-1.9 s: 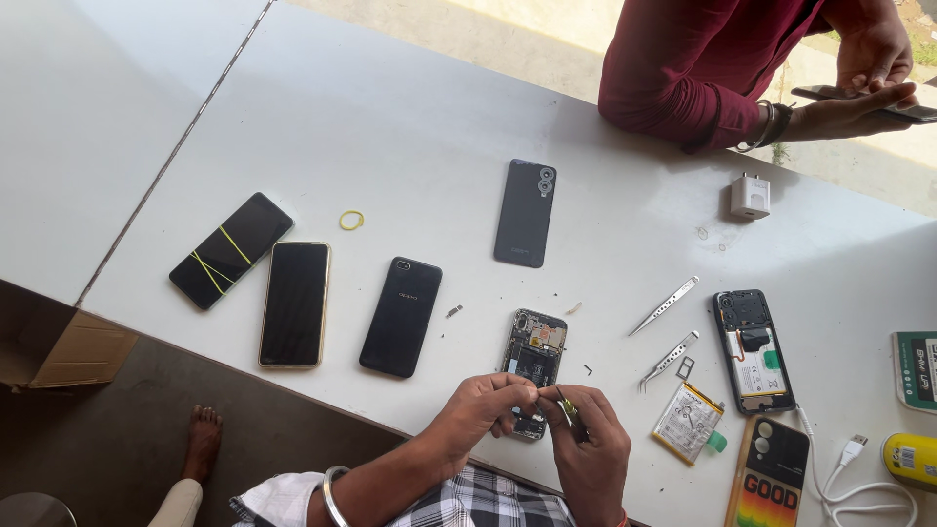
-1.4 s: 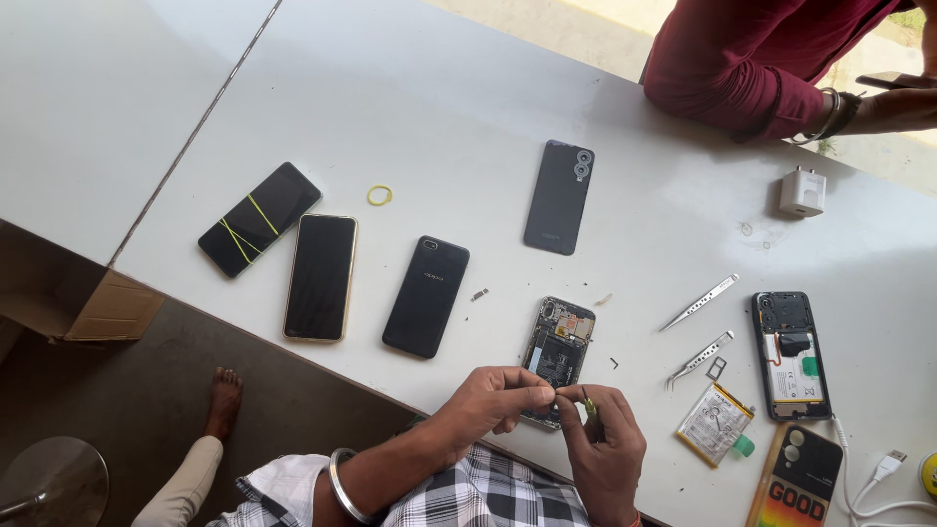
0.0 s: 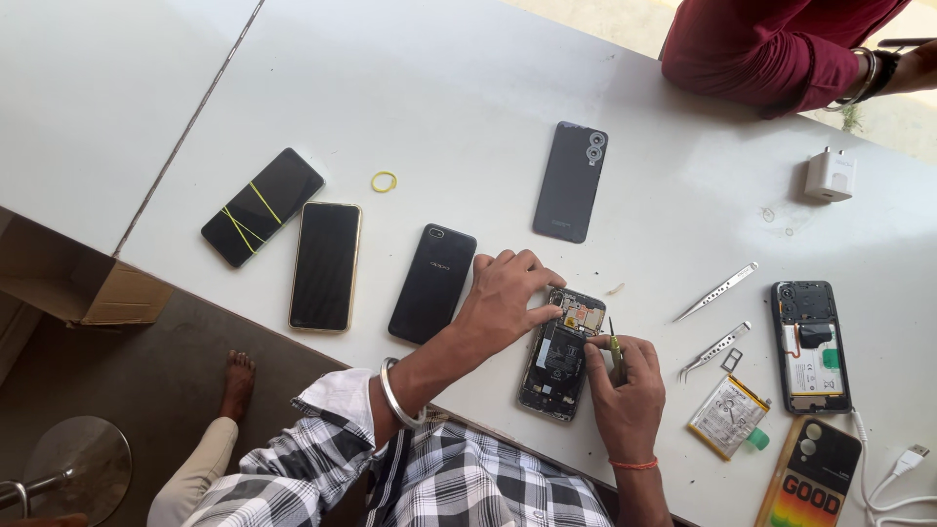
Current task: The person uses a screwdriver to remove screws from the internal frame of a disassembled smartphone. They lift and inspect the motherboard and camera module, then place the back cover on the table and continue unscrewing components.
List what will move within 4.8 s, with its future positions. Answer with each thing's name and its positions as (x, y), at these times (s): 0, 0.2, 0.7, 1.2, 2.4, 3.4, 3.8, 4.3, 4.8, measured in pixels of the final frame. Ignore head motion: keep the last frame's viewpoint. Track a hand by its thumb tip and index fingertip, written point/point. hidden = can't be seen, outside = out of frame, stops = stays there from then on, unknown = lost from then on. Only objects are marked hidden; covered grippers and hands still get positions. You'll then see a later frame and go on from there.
yellow-green precision screwdriver: (615, 351) (611, 352) (623, 356) (661, 371) (636, 348) (615, 329) (609, 301) (605, 302) (600, 301)
small grey metal phone part: (486, 282) (486, 282) (486, 282) (486, 282) hidden (546, 280) hidden hidden hidden
left hand: (557, 316)/(561, 288) (560, 315)/(561, 286) (561, 309)/(555, 281) (464, 244)/(473, 230) (555, 311)/(552, 302) (552, 322)/(552, 287) (551, 297)/(557, 286) (548, 319)/(557, 288) (541, 310)/(553, 286)
right hand: (591, 348)/(597, 341) (591, 348)/(597, 341) (613, 350)/(622, 345) (635, 354)/(642, 343) (603, 342)/(611, 334) (580, 339)/(605, 300) (565, 318)/(601, 298) (566, 319)/(602, 301) (560, 324)/(602, 300)

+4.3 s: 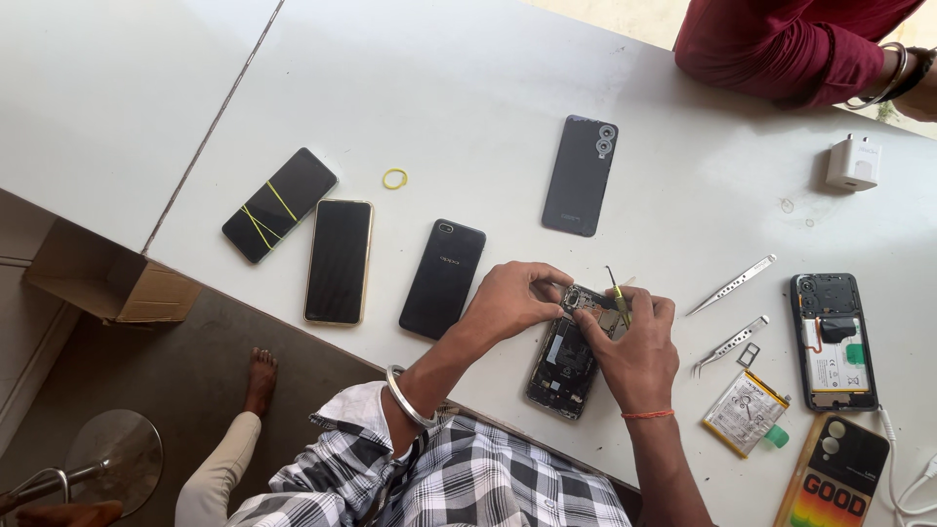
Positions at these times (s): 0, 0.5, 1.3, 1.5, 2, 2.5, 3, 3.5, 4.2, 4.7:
yellow-green precision screwdriver: (618, 297) (613, 296) (598, 293) (597, 294) (596, 291) (628, 299) (679, 360) (627, 349) (605, 387) (643, 355)
left hand: (560, 315)/(569, 283) (553, 305)/(566, 282) (559, 316)/(568, 289) (561, 319)/(565, 292) (559, 307)/(568, 287) (563, 315)/(566, 288) (566, 321)/(565, 288) (550, 289)/(544, 274) (564, 390)/(569, 378) (523, 323)/(530, 323)
right hand: (578, 315)/(615, 296) (572, 319)/(615, 295) (573, 322)/(595, 291) (575, 322)/(595, 291) (574, 320)/(594, 288) (599, 315)/(621, 284) (653, 358)/(659, 352) (622, 348)/(628, 337) (582, 385)/(571, 384) (654, 391)/(681, 391)

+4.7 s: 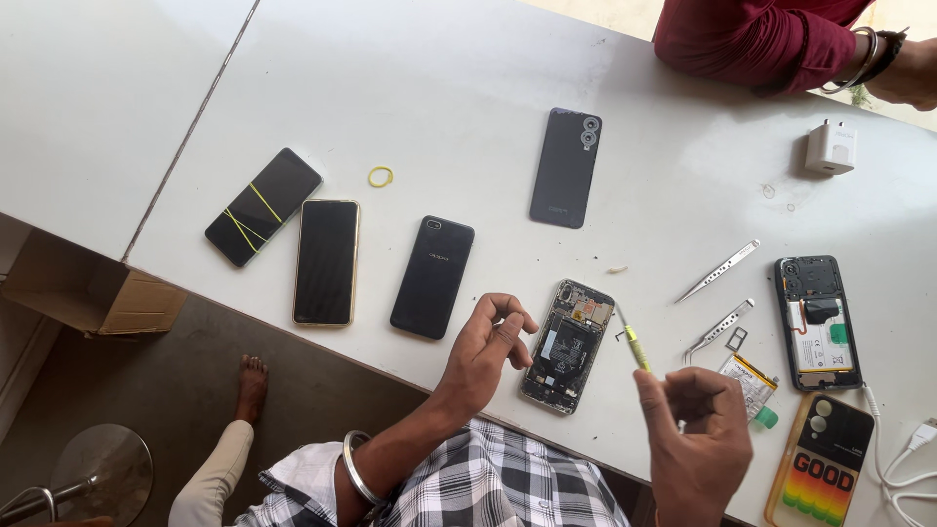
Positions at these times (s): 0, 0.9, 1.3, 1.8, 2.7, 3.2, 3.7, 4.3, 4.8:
yellow-green precision screwdriver: (634, 344) (577, 380) (642, 377) (648, 382) (644, 382) (647, 382) (640, 386) (638, 371) (630, 325)
left hand: (514, 317)/(522, 317) (547, 353)/(551, 355) (550, 351)/(559, 355) (558, 358)/(566, 362) (550, 353)/(564, 363) (553, 355)/(566, 364) (551, 355)/(554, 358) (553, 363)/(548, 344) (560, 347)/(543, 306)
right hand: (646, 379)/(673, 377) (576, 394)/(594, 372) (666, 379)/(699, 363) (676, 383)/(707, 375) (666, 381)/(701, 365) (670, 380)/(706, 362) (657, 387)/(698, 367) (636, 373)/(716, 342) (616, 322)/(678, 292)

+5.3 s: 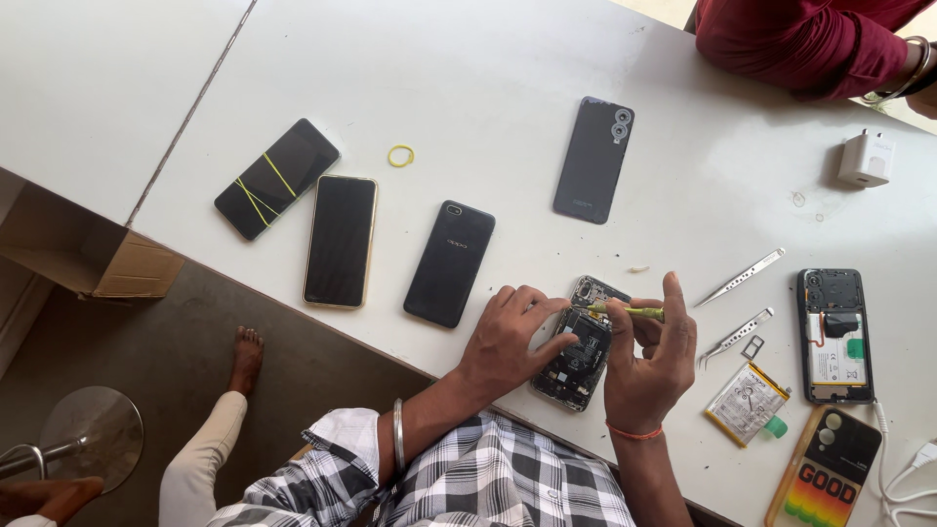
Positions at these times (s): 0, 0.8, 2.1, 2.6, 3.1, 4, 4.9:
yellow-green precision screwdriver: (627, 312) (615, 311) (618, 313) (621, 313) (619, 313) (618, 313) (601, 307)
right hand: (614, 306)/(668, 275) (608, 308)/(646, 277) (611, 308)/(651, 278) (614, 307)/(656, 277) (612, 309)/(654, 279) (613, 309)/(654, 280) (587, 307)/(602, 273)

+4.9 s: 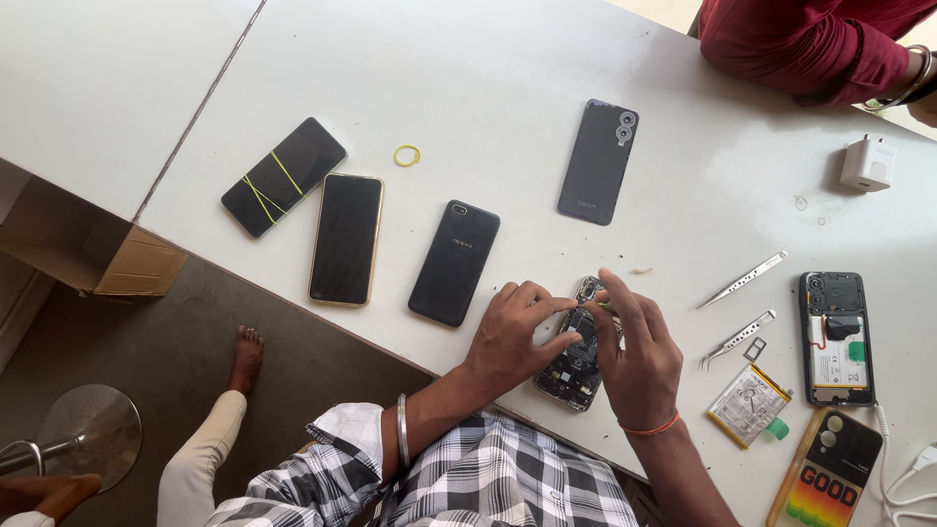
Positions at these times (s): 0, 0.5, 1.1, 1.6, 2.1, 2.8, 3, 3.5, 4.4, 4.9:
yellow-green precision screwdriver: (605, 307) hidden hidden hidden hidden hidden hidden hidden (625, 353) (596, 362)
left hand: (576, 342)/(572, 303) (592, 306)/(593, 285) (588, 305)/(593, 287) (588, 305)/(600, 289) (586, 307)/(597, 292) (574, 341)/(576, 298) (574, 341)/(576, 282) (572, 340)/(572, 281) (555, 336)/(580, 325) (546, 337)/(590, 326)
right hand: (590, 307)/(606, 273) (587, 299)/(609, 296) (579, 301)/(617, 295) (584, 304)/(608, 279) (597, 300)/(600, 275) (589, 305)/(611, 300) (599, 302)/(609, 290) (608, 313)/(588, 277) (611, 354)/(623, 338) (589, 367)/(593, 338)

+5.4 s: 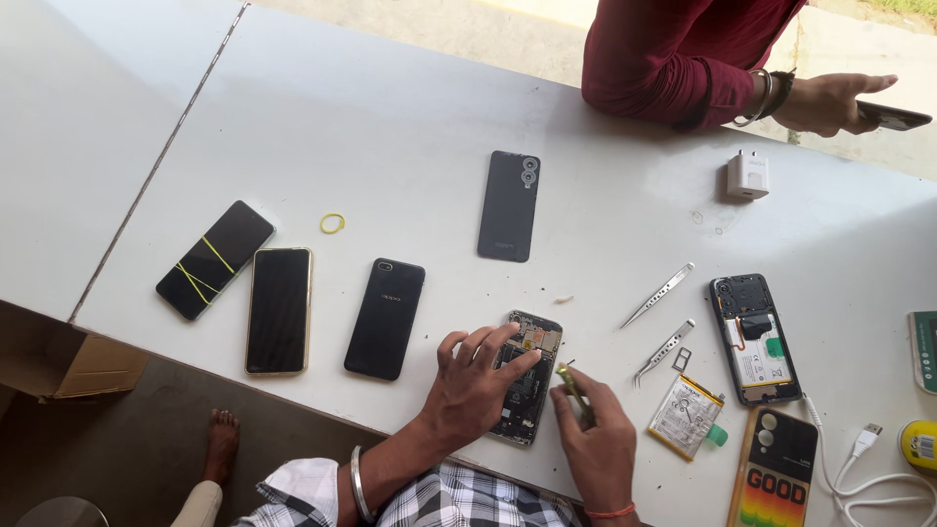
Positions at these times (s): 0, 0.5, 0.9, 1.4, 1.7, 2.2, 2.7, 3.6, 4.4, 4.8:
yellow-green precision screwdriver: (572, 388) (596, 369) (665, 368) (597, 375) (591, 381) (576, 393) (566, 383) (634, 384) (603, 410) (565, 392)
left hand: (510, 377)/(536, 355) (549, 413)/(548, 368) (535, 397)/(525, 342) (542, 388)/(536, 332) (544, 393)/(545, 358) (539, 394)/(545, 363) (537, 387)/(540, 356) (493, 331)/(484, 291) (508, 307)/(513, 295) (552, 294)/(548, 284)
right hand: (556, 395)/(569, 368) (573, 374)/(599, 343) (637, 373)/(665, 351) (569, 374)/(580, 364) (566, 382)/(575, 365) (562, 387)/(565, 377) (555, 383)/(560, 372) (633, 385)/(618, 361) (586, 409)/(594, 393) (526, 414)/(566, 368)

